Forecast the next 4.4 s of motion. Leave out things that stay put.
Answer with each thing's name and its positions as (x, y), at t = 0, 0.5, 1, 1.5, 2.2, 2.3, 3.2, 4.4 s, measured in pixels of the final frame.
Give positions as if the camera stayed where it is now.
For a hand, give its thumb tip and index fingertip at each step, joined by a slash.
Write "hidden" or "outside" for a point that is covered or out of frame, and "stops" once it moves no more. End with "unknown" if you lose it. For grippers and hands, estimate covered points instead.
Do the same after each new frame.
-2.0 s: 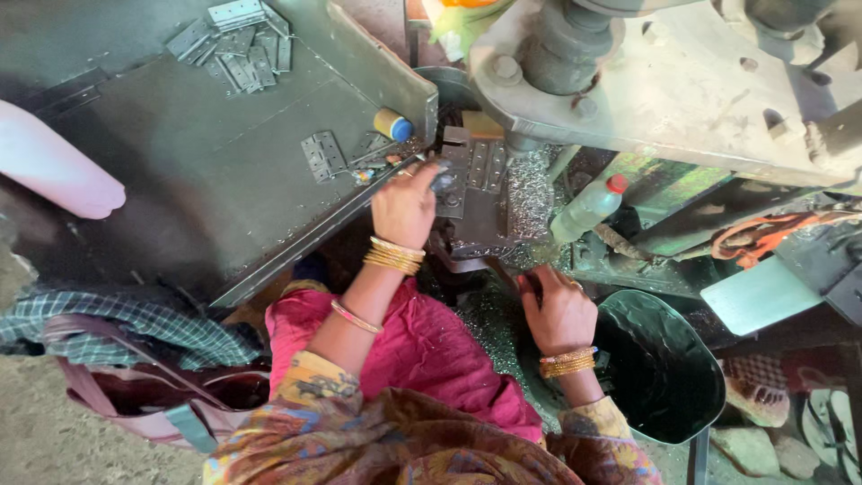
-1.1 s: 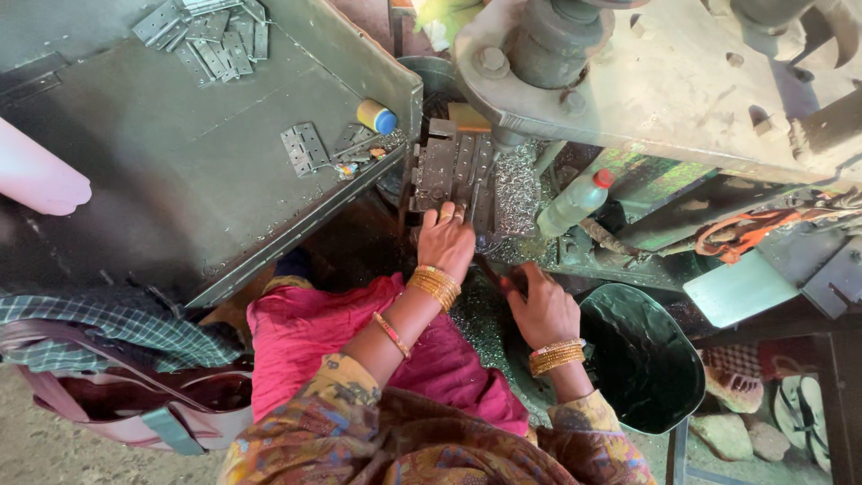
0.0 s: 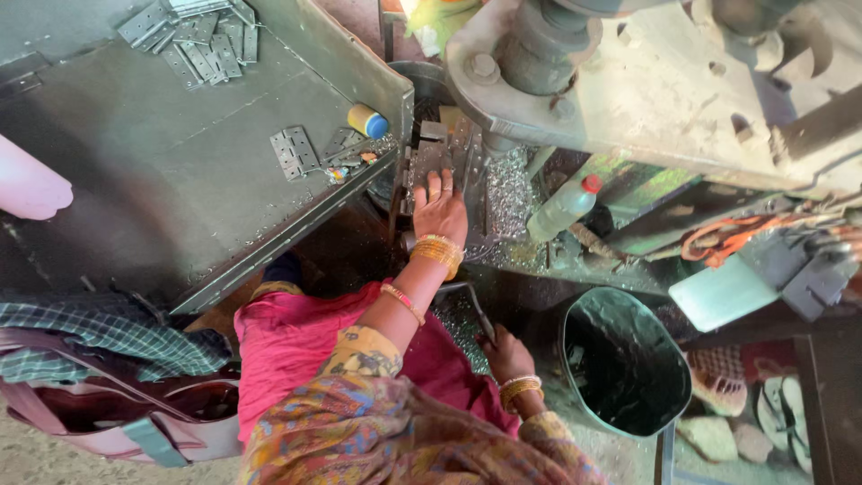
metal lever handle: (482, 318) (490, 313) (491, 292) (486, 295) (487, 319) (492, 316) (497, 316) (488, 281)
steel hinge: (467, 175) (468, 156) hidden hidden hidden hidden hidden hidden
steel hinge: hidden hidden (489, 196) (463, 210) (469, 185) (469, 182) (467, 172) hidden
steel hinge: (295, 152) (295, 152) (295, 152) (295, 152) (295, 152) (295, 152) (295, 152) (448, 191)
left hand: (456, 195)/(455, 182) (458, 193)/(456, 187) (485, 222)/(490, 204) (451, 237)/(448, 237) (462, 206)/(461, 192) (457, 214)/(456, 209) (417, 185)/(411, 177) (437, 197)/(437, 176)
right hand: (485, 334)/(498, 332) (486, 338)/(501, 333) (493, 306)/(512, 293) (492, 322)/(508, 308) (491, 332)/(502, 328) (491, 337)/(500, 331) (515, 316)/(525, 302) (508, 288)/(519, 289)

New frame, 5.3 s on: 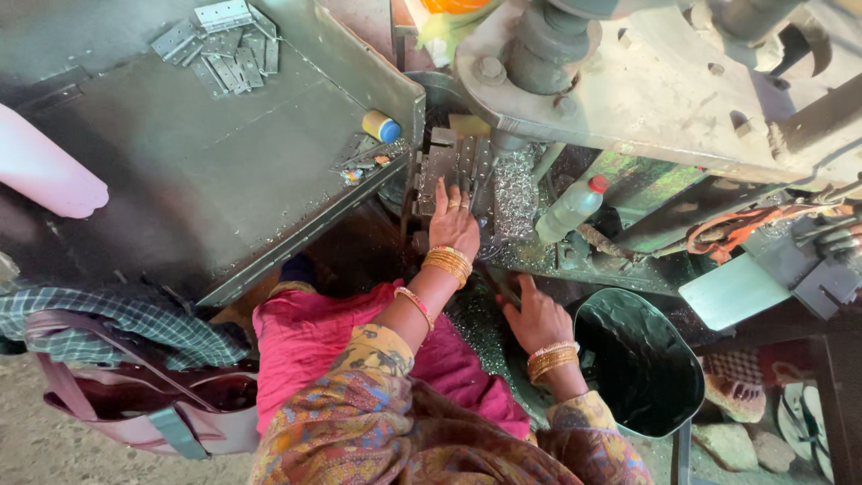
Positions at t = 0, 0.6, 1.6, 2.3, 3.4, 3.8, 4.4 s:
metal lever handle: (501, 286) (494, 314) (500, 312) (496, 305) (498, 282) (493, 320) (492, 314)
steel hinge: (470, 205) (468, 205) (480, 188) (471, 151) hidden hidden hidden
left hand: (470, 218)/(464, 202) (467, 229)/(461, 218) (472, 213)/(469, 211) (476, 184)/(473, 169) (463, 230)/(460, 222) (464, 218)/(462, 205) (461, 213)/(457, 207)
right hand: (502, 304)/(520, 286) (493, 324)/(500, 323) (498, 334)/(507, 336) (496, 332)/(506, 319) (497, 304)/(517, 285) (492, 334)/(500, 330) (491, 333)/(500, 331)

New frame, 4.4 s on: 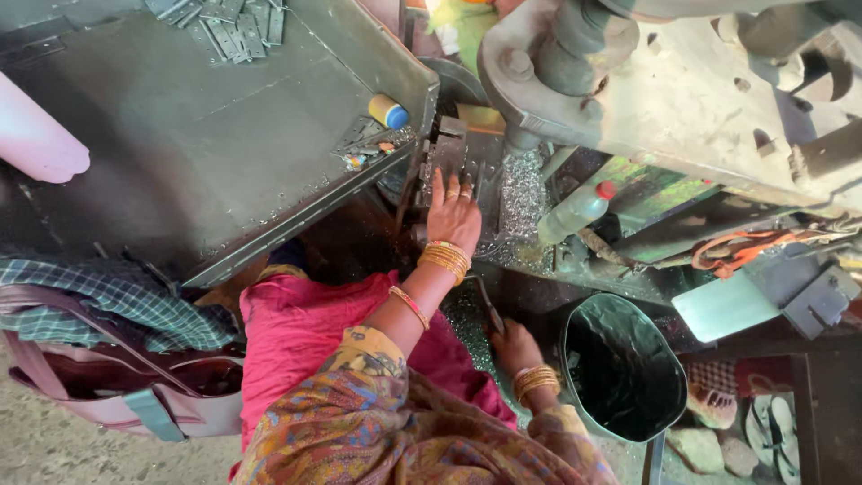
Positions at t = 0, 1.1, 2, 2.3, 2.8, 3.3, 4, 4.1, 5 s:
metal lever handle: (490, 310) (503, 306) (518, 282) (508, 279) (508, 278) (504, 274) (499, 276) (493, 277) (487, 309)
small yellow container with blue cap: (388, 110) (388, 110) (347, 134) (343, 122) stops
steel hinge: (364, 133) (364, 133) (326, 165) (284, 177) (273, 175) (269, 172) (472, 208) (471, 203) (473, 170)
left hand: (468, 207)/(464, 201) (438, 162)/(438, 152) (338, 165)/(336, 147) (299, 192)/(297, 158) (291, 202)/(280, 163) (262, 179)/(238, 162) (472, 237)/(474, 227) (465, 230)/(460, 229) (469, 201)/(466, 199)
right hand: (488, 329)/(496, 328) (514, 316)/(531, 300) (536, 277)/(545, 270) (524, 269)/(537, 262) (522, 272)/(538, 268) (519, 262)/(534, 263) (501, 287)/(518, 271) (498, 288)/(515, 271) (486, 328)/(496, 325)

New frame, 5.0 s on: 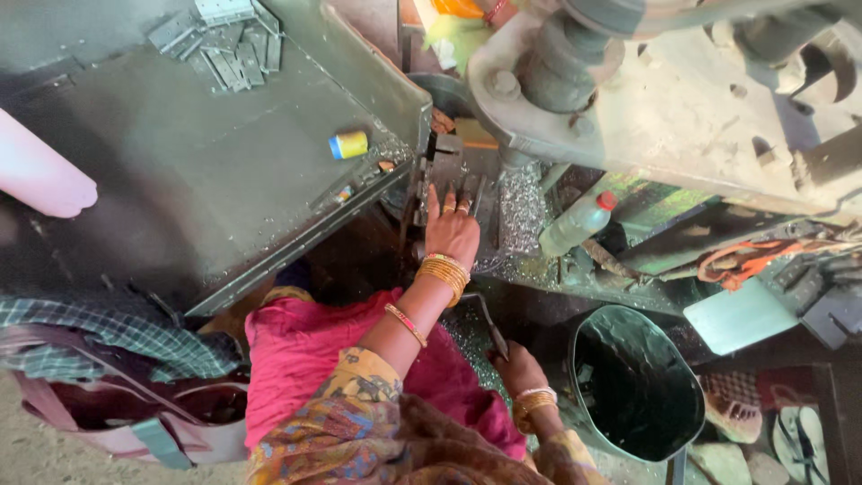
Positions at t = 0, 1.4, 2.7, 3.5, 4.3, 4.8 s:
metal lever handle: (493, 330) (496, 308) (515, 321) (507, 317) (535, 321) (527, 318)
left hand: (470, 224)/(467, 221) (492, 233)/(493, 227) (478, 233)/(477, 223) (474, 213)/(469, 202) (413, 167)/(410, 156) (295, 79)/(257, 51)
right hand: (492, 349)/(502, 346) (509, 310)/(521, 297) (511, 352)/(516, 343) (499, 340)/(508, 336) (543, 342)/(559, 322) unknown

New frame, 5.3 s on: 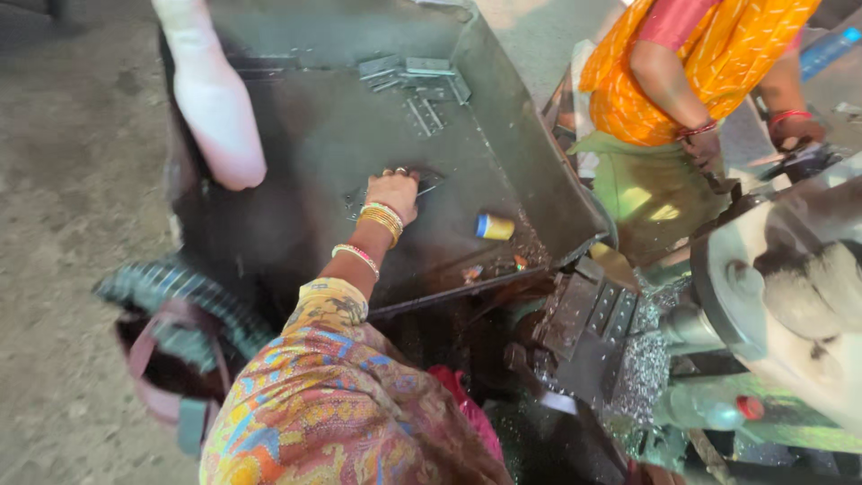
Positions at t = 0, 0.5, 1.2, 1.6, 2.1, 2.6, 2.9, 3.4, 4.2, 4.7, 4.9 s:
metal lever handle: (596, 479) (597, 482) (571, 464) (549, 469) (559, 447) (540, 469) (550, 452) (592, 476) (566, 445) (545, 457) (549, 465)
bunch of steel hinges: (395, 191) (374, 299) (325, 303) stops
steel hinge: hidden (441, 254) (565, 361) (570, 344) (579, 332) (582, 308) (579, 297) hidden hidden hidden hidden
steel hinge: hidden hidden hidden hidden hidden hidden hidden (581, 383) (565, 345) (573, 325) (578, 323)
left hand: (409, 203)/(412, 181) (422, 253)/(432, 234) (560, 380)/(550, 367) (565, 367)/(557, 346) (567, 362)/(559, 347) (570, 343)/(565, 326) (564, 335)/(560, 317) (548, 400)/(560, 380) (553, 367)/(546, 358) (563, 348)/(561, 325) (564, 351)/(559, 332)
right hand: (626, 447)/(636, 445) outside outside/(588, 472) outside outside/(551, 481) outside/(553, 484) outside/(555, 484) outside/(622, 479) (562, 481)/(577, 460) outside/(553, 478) outside/(550, 477)

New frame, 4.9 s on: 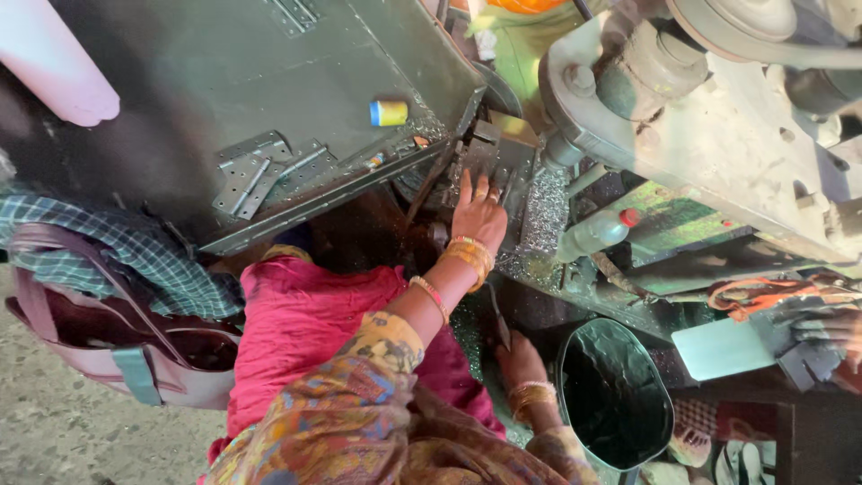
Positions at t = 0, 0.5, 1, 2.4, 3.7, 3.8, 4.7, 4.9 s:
metal lever handle: (500, 321) (507, 309) (511, 302) (503, 302) (492, 329) (500, 322) (515, 309) (510, 301)
steel hinge: (504, 186) (504, 165) (504, 166) (504, 166) hidden hidden hidden hidden
steel hinge: (248, 187) (248, 187) (248, 187) (493, 207) (505, 182) (509, 176) hidden hidden
left hand: (493, 212)/(491, 200) (492, 199)/(491, 186) (330, 169)/(321, 156) (493, 226)/(484, 224) (493, 203)/(498, 186) (494, 204)/(498, 189) (527, 227)/(528, 219) (504, 229)/(501, 228)
right hand: (497, 341)/(502, 331) (497, 341)/(500, 337) (530, 311)/(538, 302) (499, 326)/(510, 312) (494, 340)/(500, 335) (496, 340)/(503, 338) (525, 309)/(537, 303) (518, 316)/(536, 302)

